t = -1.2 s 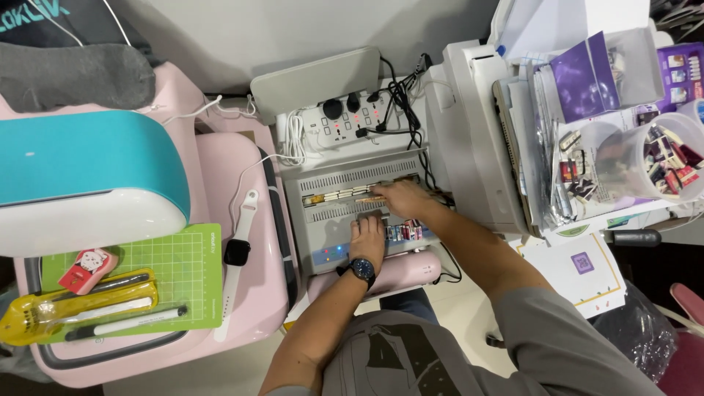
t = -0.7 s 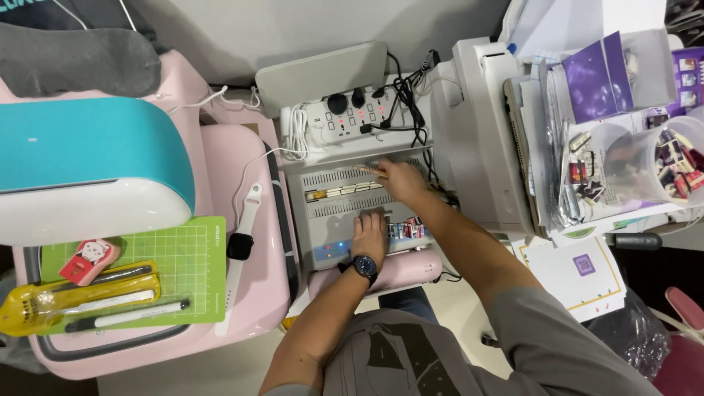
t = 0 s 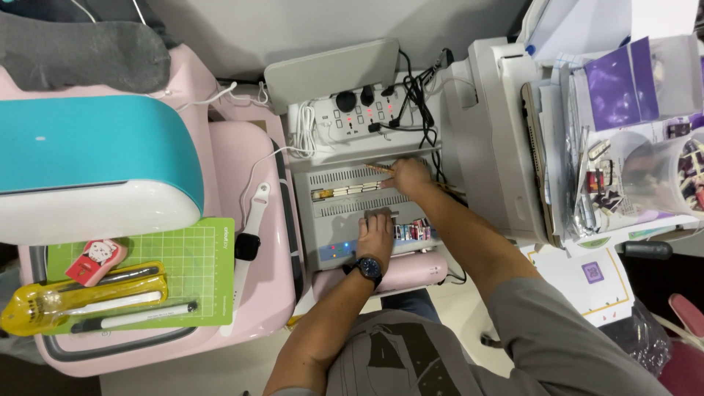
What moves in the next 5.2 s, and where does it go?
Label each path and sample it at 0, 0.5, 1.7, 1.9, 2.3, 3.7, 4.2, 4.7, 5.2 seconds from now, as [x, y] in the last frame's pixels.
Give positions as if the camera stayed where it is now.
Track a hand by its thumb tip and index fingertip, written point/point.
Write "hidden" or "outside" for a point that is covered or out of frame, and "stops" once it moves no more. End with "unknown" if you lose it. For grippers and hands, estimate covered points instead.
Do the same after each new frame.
pair of wooden chopsticks: [416, 179] [410, 176] [402, 181] [400, 179] [401, 180] [385, 182] [374, 183] [368, 181] [368, 180]
right hand: [381, 185]/[396, 184] [381, 180]/[394, 181] [366, 187]/[387, 182] [369, 186]/[386, 183] [376, 184]/[388, 181] [351, 187]/[368, 188] [343, 184]/[362, 184] [341, 185]/[357, 185] [337, 183]/[357, 183]

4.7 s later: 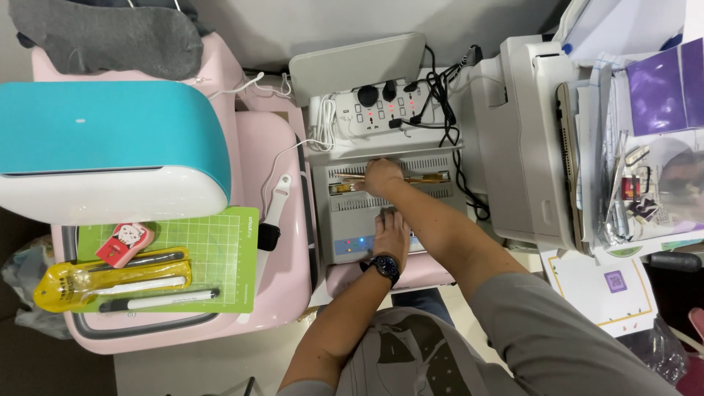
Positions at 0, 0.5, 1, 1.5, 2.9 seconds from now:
pair of wooden chopsticks: [388, 178] [388, 177] [390, 178] [461, 249] [432, 290]
left hand: [401, 233]/[402, 218] [398, 234]/[402, 215] [398, 235]/[403, 214] [405, 233]/[403, 216] [392, 207]/[392, 211]
right hand: [361, 181]/[377, 181] [357, 179]/[377, 179] [361, 180]/[373, 178] [429, 261]/[437, 259] [421, 292]/[406, 265]

